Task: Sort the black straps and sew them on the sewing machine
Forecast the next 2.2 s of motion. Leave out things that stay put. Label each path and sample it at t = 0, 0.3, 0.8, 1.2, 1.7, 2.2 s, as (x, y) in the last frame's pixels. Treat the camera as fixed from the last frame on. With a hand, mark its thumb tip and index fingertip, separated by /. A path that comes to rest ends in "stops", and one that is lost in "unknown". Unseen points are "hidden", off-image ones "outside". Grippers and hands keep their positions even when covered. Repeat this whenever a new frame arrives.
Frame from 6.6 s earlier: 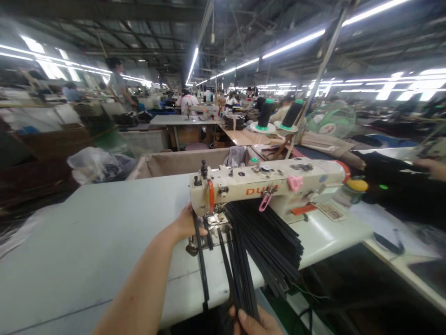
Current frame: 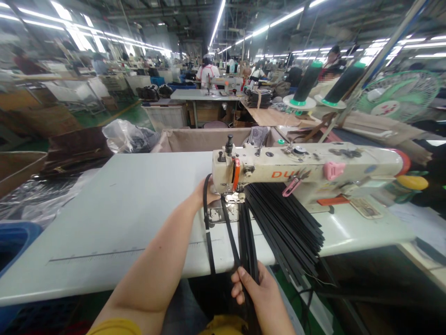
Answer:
bunch of black straps: (247, 253) (249, 255) (274, 226) hidden hidden hidden
long black strap: (208, 229) (210, 231) (214, 235) (218, 221) (215, 221) (213, 222)
single black strap: (231, 233) (229, 228) (227, 222) (225, 210) hidden hidden
right hand: (237, 263)/(241, 269) (243, 269)/(243, 277) (271, 243)/(280, 234) (281, 222)/(278, 224) (275, 223)/(280, 222) (281, 234)/(281, 234)

